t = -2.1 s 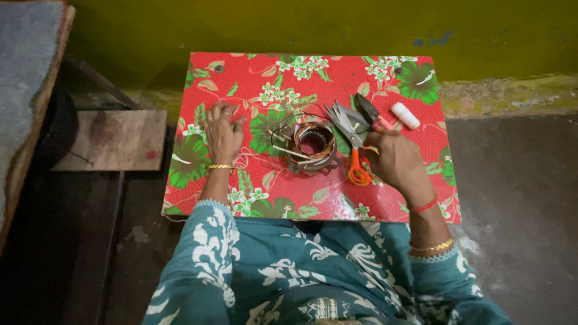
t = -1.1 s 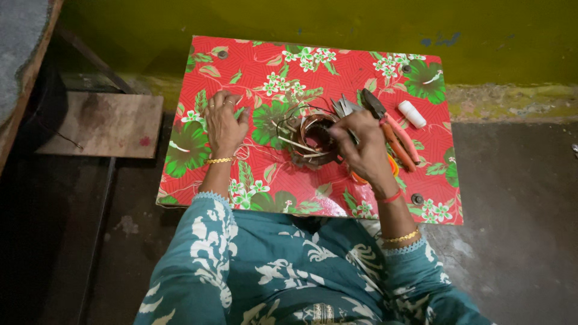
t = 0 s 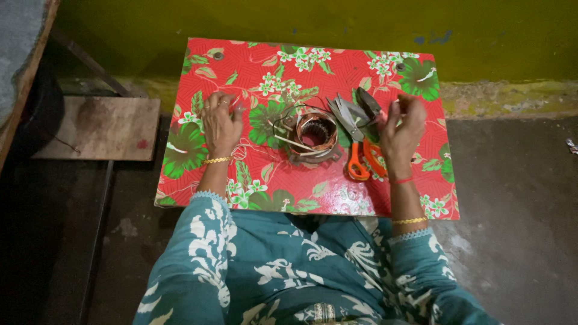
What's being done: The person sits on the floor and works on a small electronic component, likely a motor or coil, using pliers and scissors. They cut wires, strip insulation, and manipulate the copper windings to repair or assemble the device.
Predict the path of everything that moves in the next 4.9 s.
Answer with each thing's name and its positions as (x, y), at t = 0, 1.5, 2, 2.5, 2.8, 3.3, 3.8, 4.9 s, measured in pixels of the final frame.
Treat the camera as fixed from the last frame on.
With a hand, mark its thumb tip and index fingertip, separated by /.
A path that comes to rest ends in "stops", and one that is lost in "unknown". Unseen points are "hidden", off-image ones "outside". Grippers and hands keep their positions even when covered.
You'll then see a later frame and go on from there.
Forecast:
cream sleeve with red lead wire: hidden (314, 152) (326, 159) (330, 163) (333, 159) (331, 173) (329, 175) (326, 179)
left hand: (241, 108)/(232, 97) (294, 179)/(282, 156) (311, 173)/(315, 182) (323, 180)/(325, 179) (328, 184)/(326, 184) (330, 184)/(325, 184) (328, 187)/(323, 186) (325, 192)/(320, 189)
right hand: (395, 103)/(397, 101) (377, 112)/(381, 111) (376, 113)/(380, 111) (344, 164)/(344, 170) (334, 169)/(328, 177) (337, 166)/(332, 171) (334, 172)/(330, 178) (330, 165)/(326, 170)

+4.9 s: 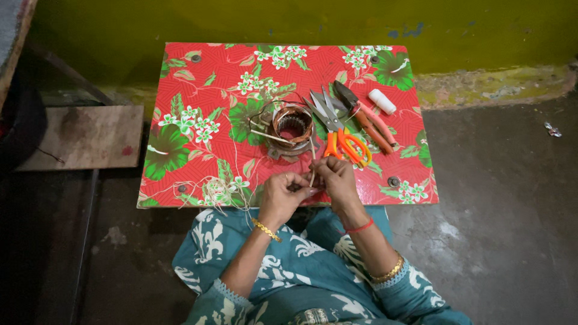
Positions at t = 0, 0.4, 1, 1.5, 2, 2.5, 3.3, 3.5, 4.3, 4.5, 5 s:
left hand: (312, 190)/(307, 187) (310, 186)/(310, 192) (320, 182)/(315, 181) (314, 177)/(313, 183) (300, 188)/(293, 190) (315, 176)/(308, 162) (304, 168)/(309, 161) (304, 168)/(309, 161) (302, 169)/(307, 157) (303, 169)/(306, 156) (298, 169)/(292, 164)
right hand: (316, 163)/(313, 168) (312, 167)/(312, 174) (314, 144)/(314, 149) (314, 140)/(318, 149) (315, 140)/(317, 148) (320, 158)/(314, 153) (315, 166)/(317, 161) (316, 166)/(318, 158) (314, 165)/(317, 163) (316, 163)/(319, 164) (319, 160)/(329, 151)

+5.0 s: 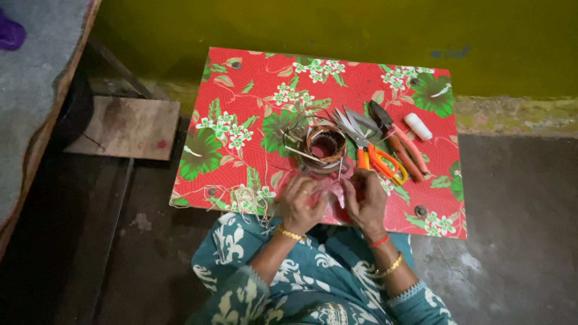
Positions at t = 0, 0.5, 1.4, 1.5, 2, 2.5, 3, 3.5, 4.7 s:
cream sleeve with black lead wire: (303, 154) (301, 157) (302, 160) (302, 160) (309, 164) (310, 163) (311, 169) (316, 173) (320, 188)
left hand: (324, 189)/(318, 182) (291, 121)/(292, 118) (285, 166)/(282, 161) (289, 163)/(283, 155) (301, 168)/(303, 160) (303, 164)/(305, 165) (308, 169)/(309, 166) (314, 178)/(315, 173) (316, 202)/(313, 202)
right hand: (345, 180)/(356, 172) (348, 185)/(354, 178) (347, 182)/(352, 177) (347, 182)/(353, 176) (345, 181)/(350, 178) (345, 180)/(349, 180) (345, 179)/(350, 179) (344, 179)/(348, 179) (329, 170)/(324, 176)

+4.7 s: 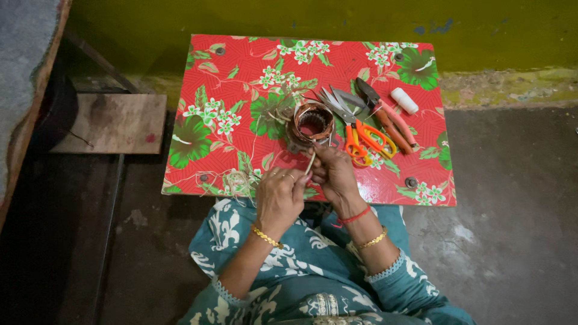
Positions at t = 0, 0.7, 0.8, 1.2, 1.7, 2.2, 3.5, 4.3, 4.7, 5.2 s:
cream sleeve with black lead wire: (310, 163) (311, 164) (313, 162) (315, 165) (309, 178) (310, 173) (312, 161) hidden hidden hidden
left hand: (306, 175)/(302, 177) (314, 176)/(306, 182) (315, 170)/(311, 178) (318, 166)/(314, 178) (319, 173)/(316, 182) (313, 188)/(304, 193) (313, 168)/(311, 161) (305, 154)/(307, 148) (309, 158)/(320, 144) (309, 160)/(320, 144)
right hand: (318, 146)/(313, 152) (316, 145)/(321, 156) (318, 145)/(323, 157) (318, 142)/(312, 148) (316, 154)/(316, 161) (325, 147)/(317, 156) (318, 148)/(315, 148) (313, 155)/(313, 146) (319, 162)/(320, 156) (342, 162)/(344, 154)

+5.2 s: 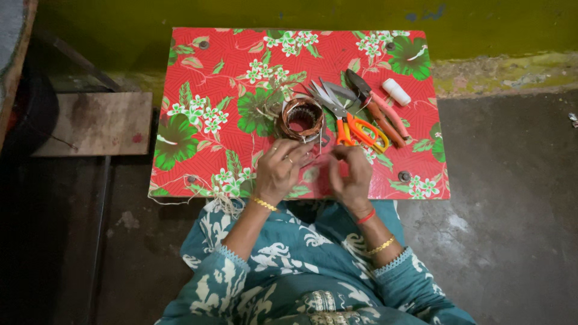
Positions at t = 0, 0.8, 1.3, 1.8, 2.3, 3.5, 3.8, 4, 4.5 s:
tangled bundle of white string: (227, 187) (227, 187) (227, 187) (227, 187) (227, 187) (198, 132) (205, 148) (202, 145) (115, 79)
cream sleeve with black lead wire: hidden (298, 169) (298, 169) (298, 169) (298, 169) (298, 169) (298, 169) (289, 152) (295, 162)
left hand: (299, 158)/(310, 141) (266, 169)/(248, 155) (248, 178)/(218, 167) (219, 122)/(219, 130) (262, 177)/(217, 149) (182, 85)/(175, 98) (194, 107)/(190, 120) (191, 106)/(189, 118) (44, 33)/(59, 60)
right hand: (333, 158)/(335, 151) (343, 147)/(346, 142) (341, 146)/(344, 143) (339, 145)/(343, 144) (339, 148)/(342, 144) (339, 146)/(342, 144) (278, 180)/(280, 156) (238, 169)/(239, 152) (267, 182)/(270, 176)

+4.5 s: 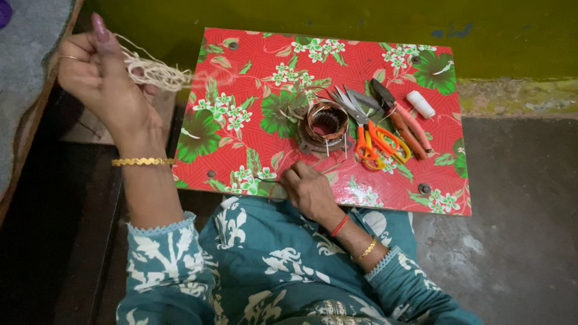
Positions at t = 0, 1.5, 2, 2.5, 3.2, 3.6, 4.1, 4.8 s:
tangled bundle of white string: (155, 72) (262, 102) (275, 108) (232, 86) (218, 112) stops
cream sleeve with black lead wire: (312, 166) (333, 165) stops
left hand: (101, 26)/(109, 51) (299, 141)/(301, 140) (278, 108)/(284, 88) (235, 72)/(232, 77) (262, 103)/(259, 93) (315, 103)/(314, 92) (295, 88)/(288, 93) (285, 148)/(273, 128)
right hand: (283, 183)/(287, 177) (360, 142)/(360, 131) (370, 136)/(367, 131) (370, 136)/(368, 130) (369, 136)/(368, 129) (367, 138)/(365, 132) (369, 136)/(368, 130) (365, 143)/(367, 132)

